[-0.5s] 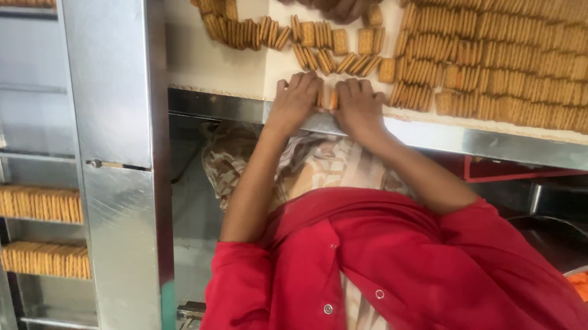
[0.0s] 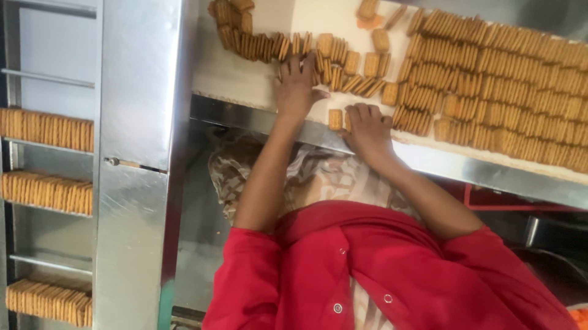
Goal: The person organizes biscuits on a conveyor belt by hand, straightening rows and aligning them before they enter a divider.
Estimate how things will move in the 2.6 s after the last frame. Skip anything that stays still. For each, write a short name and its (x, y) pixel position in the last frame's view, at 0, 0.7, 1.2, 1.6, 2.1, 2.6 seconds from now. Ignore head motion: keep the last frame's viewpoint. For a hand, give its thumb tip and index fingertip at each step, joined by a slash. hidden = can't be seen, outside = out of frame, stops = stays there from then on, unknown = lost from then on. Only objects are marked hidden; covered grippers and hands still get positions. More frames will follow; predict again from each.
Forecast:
stack of golden biscuits: (301, 68) (306, 59) (249, 66) (186, 75) (71, 91) outside
stack of golden biscuits: (358, 85) (358, 85) (325, 72) (329, 61) (311, 51) (84, 39)
small bunch of biscuits: (349, 120) (351, 114) (316, 96) stops
left hand: (323, 96)/(309, 55) (331, 85)/(331, 54) unknown
right hand: (339, 136)/(348, 108) (338, 132)/(347, 108) (309, 77)/(313, 56) (311, 86)/(343, 48) (289, 69)/(296, 37) (80, 79)/(46, 34)

